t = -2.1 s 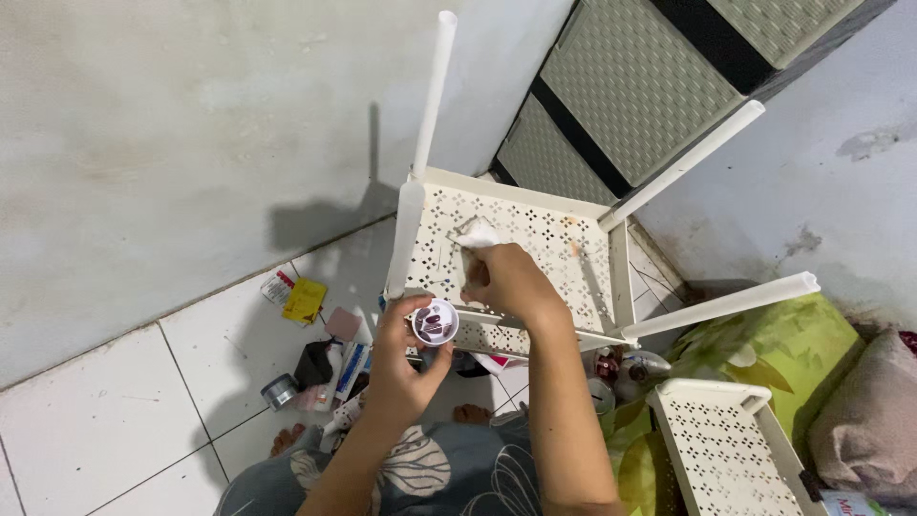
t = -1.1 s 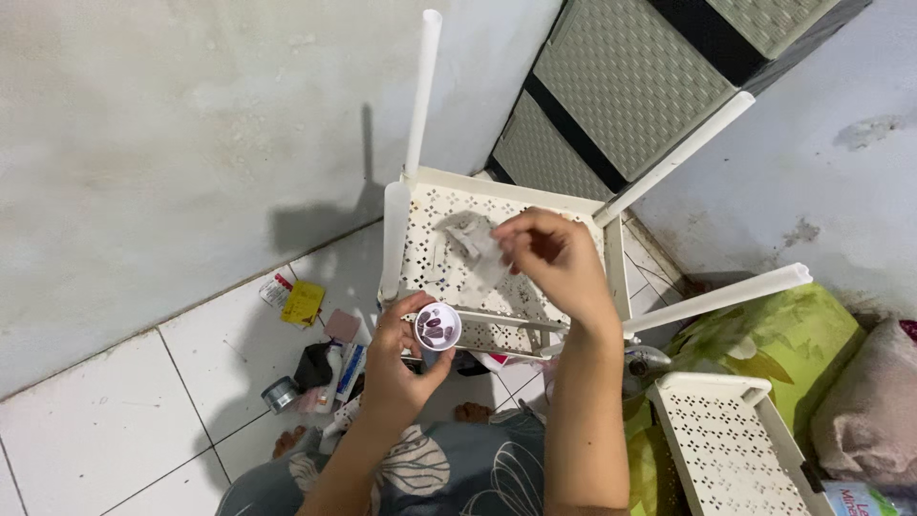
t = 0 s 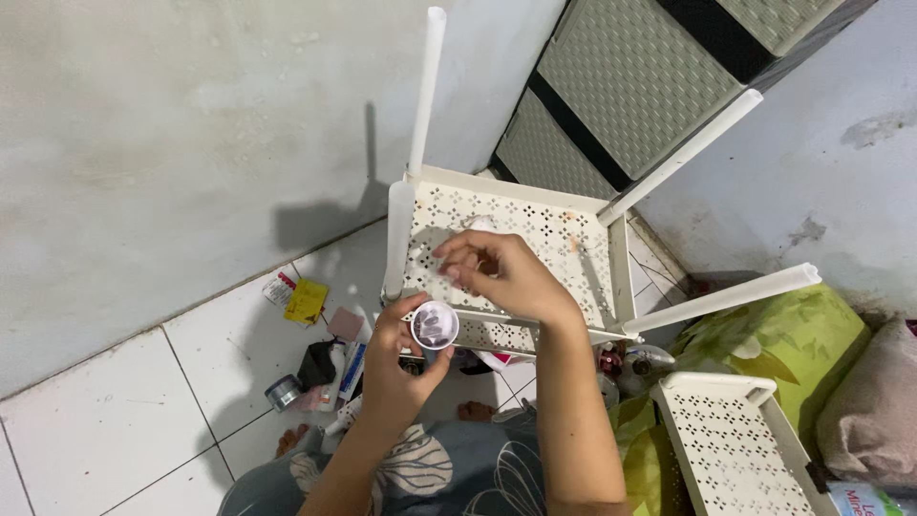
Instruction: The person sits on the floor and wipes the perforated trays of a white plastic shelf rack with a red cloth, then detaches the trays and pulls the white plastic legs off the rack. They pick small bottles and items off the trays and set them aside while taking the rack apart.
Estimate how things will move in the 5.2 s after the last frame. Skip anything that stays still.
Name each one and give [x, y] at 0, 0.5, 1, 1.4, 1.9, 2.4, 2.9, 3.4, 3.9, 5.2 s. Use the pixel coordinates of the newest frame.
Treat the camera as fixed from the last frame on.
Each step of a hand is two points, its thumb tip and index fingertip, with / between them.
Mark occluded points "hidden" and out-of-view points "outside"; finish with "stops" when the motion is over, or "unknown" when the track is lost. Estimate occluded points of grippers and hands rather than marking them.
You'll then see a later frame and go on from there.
crumpled white tissue: [480, 226] [480, 226] [480, 226] [480, 226] [480, 226] [480, 228] [476, 258] stops
left hand: [451, 349]/[427, 298] [445, 348]/[429, 323] [434, 349]/[419, 328] [444, 346]/[428, 329] [449, 347]/[432, 333] [453, 349]/[429, 312] [459, 353]/[433, 307] [455, 350]/[422, 303] [433, 353]/[401, 310] [437, 356]/[404, 313]
right hand: [460, 273]/[442, 254] [466, 248]/[449, 234] [472, 251]/[470, 244] [476, 253]/[474, 247] [473, 248]/[472, 242] [492, 238]/[498, 238] [495, 242]/[504, 238] [463, 330]/[457, 315] [456, 258]/[446, 255] [463, 255]/[454, 252]

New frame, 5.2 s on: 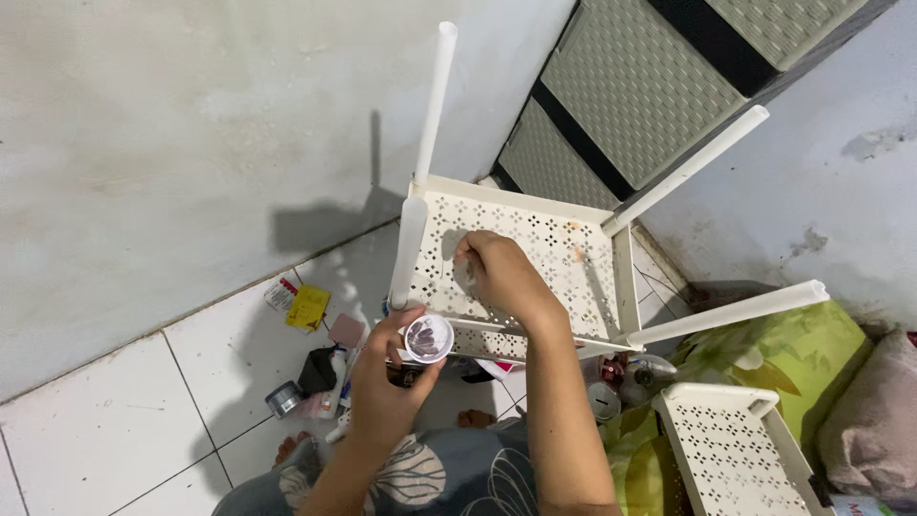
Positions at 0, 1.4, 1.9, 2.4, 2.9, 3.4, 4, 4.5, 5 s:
small round clear jar with purple contents: [427, 338] [426, 331] [446, 324] [449, 324] [500, 344] outside outside outside hidden
left hand: [443, 360]/[412, 316] [444, 355]/[410, 309] [461, 346]/[431, 301] [465, 345]/[438, 298] [509, 372]/[487, 316] outside/[706, 509] outside outside [652, 487]/[669, 454]
right hand: [471, 260]/[461, 256] [481, 247]/[480, 241] [457, 324]/[449, 311] [467, 324]/[460, 302] [538, 347]/[558, 304] outside outside outside outside

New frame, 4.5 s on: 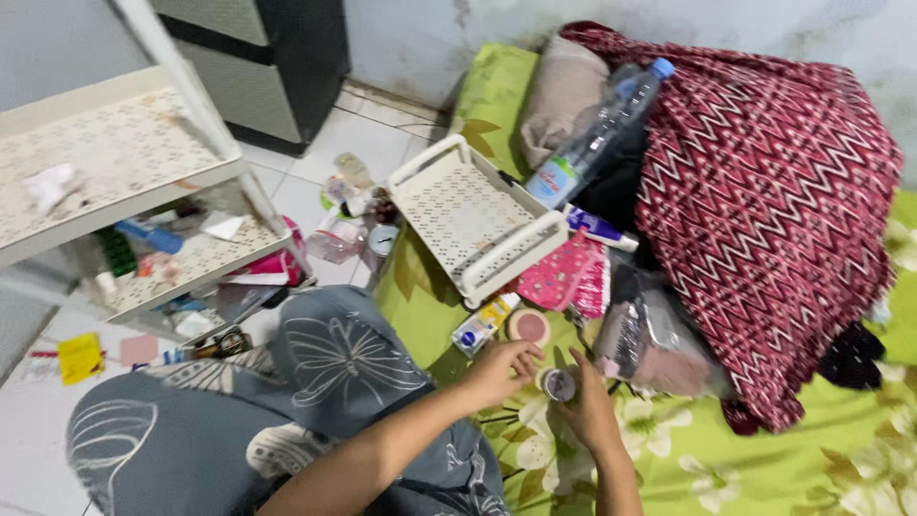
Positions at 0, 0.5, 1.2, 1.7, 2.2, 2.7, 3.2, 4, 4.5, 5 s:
small pink contact lens case: hidden hidden [161, 277] [161, 277] [161, 277] [161, 277] [161, 277] [161, 286] [262, 251] [404, 278]
left hand: [528, 377]/[539, 355] [319, 276]/[319, 243] [173, 294]/[155, 280] [188, 287]/[180, 275] [174, 301]/[168, 284] [159, 326]/[160, 319] [112, 314]/[84, 308] [168, 316]/[156, 324] [177, 267]/[181, 263] [57, 404]/[143, 397]
right hand: [555, 404]/[573, 348] [466, 316]/[473, 294] [245, 235]/[238, 223] [250, 250]/[253, 236] [258, 243]/[253, 224] [247, 261]/[260, 251] [268, 227]/[272, 214] [177, 280]/[190, 267] [292, 268]/[294, 249] [426, 297]/[432, 279]

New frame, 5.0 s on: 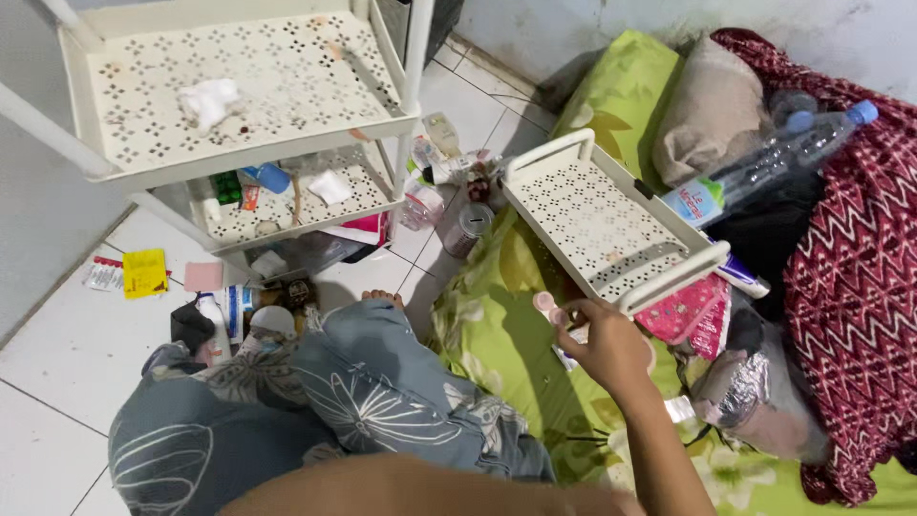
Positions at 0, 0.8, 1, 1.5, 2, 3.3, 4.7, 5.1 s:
small pink contact lens case: [550, 308] [613, 382] [615, 390] [588, 388] hidden hidden hidden hidden
blue and white tube: [265, 176] [265, 176] [265, 176] [265, 176] [265, 176] hidden [262, 247] [268, 232]
left hand: outside outside outside [476, 341]/[478, 302] [176, 217]/[103, 189] [177, 228]/[125, 189] [167, 240]/[124, 201] [174, 245]/[145, 206]
right hand: [561, 330]/[568, 311] [620, 399]/[628, 383] [618, 397]/[629, 389] [562, 375]/[573, 375] [351, 229]/[349, 222] [333, 153]/[333, 127] [293, 158]/[292, 138] [261, 171]/[258, 153]

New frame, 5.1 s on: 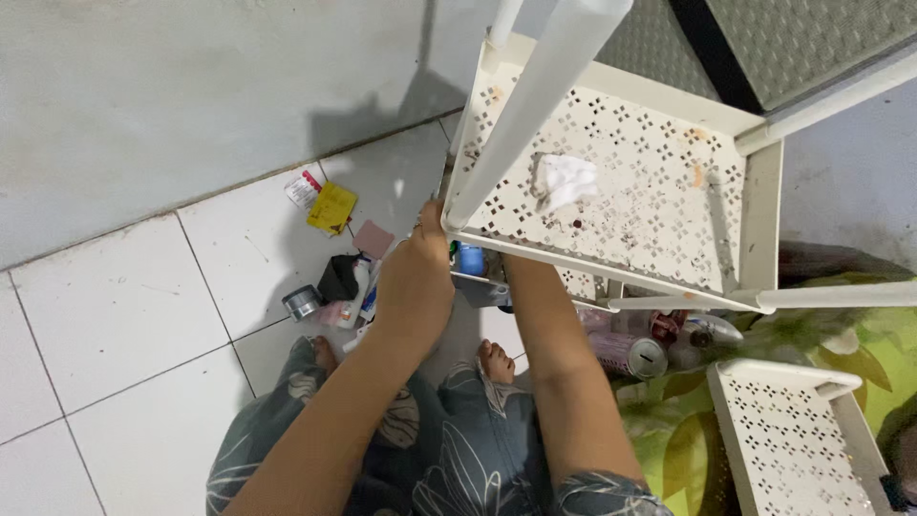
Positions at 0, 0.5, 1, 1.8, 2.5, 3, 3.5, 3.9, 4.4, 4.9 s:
white perforated tray with four legs: [613, 179] [613, 179] [613, 179] [630, 197] [661, 185] [678, 187] [644, 179] [637, 171] [645, 168] [637, 178]
left hand: [433, 253]/[436, 206] [436, 245]/[430, 195] [441, 241]/[438, 212] [462, 214]/[483, 197] [464, 207]/[486, 202] [454, 196]/[474, 173] [519, 198]/[497, 158] [502, 203]/[491, 173] [500, 191]/[490, 164] [488, 205]/[475, 183]
right hand: [493, 178]/[499, 159] [575, 202]/[584, 189] [573, 257]/[578, 234] [466, 220]/[494, 223] [487, 197]/[502, 208] [782, 267]/[832, 265] [783, 274]/[764, 230] [774, 264]/[754, 230] [640, 274]/[623, 287] [678, 183]/[664, 195]

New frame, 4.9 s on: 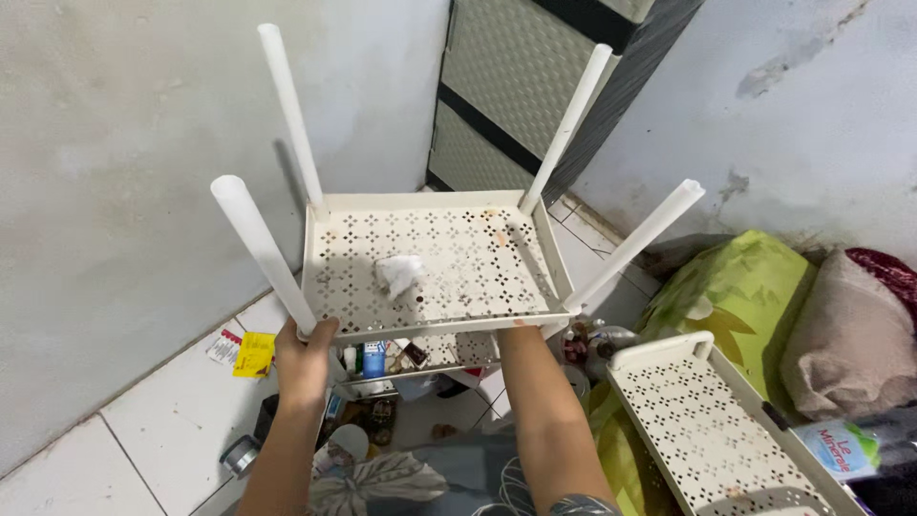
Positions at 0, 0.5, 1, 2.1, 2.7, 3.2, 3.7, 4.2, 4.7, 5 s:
white perforated tray with four legs: [433, 265] [432, 267] [444, 271] [451, 272] [486, 274] [188, 325] [140, 488] [165, 501] outside outside
crumpled white tissue: [400, 272] [400, 272] [400, 285] [403, 280] [413, 276] [145, 365] outside outside outside outside
left hand: [332, 324]/[324, 309] [332, 320]/[324, 304] [330, 337]/[327, 335] [361, 336]/[362, 319] [339, 336]/[341, 327] [150, 454]/[139, 457] outside outside [222, 409]/[221, 385] [371, 331]/[363, 312]
right hand: [489, 252]/[485, 263] [494, 251]/[492, 256] [490, 252]/[491, 253] [341, 274]/[347, 260] [357, 277]/[363, 256] [464, 310]/[464, 294] [432, 320]/[430, 304] [439, 311]/[439, 295] [460, 308]/[457, 302] [447, 339]/[447, 328]

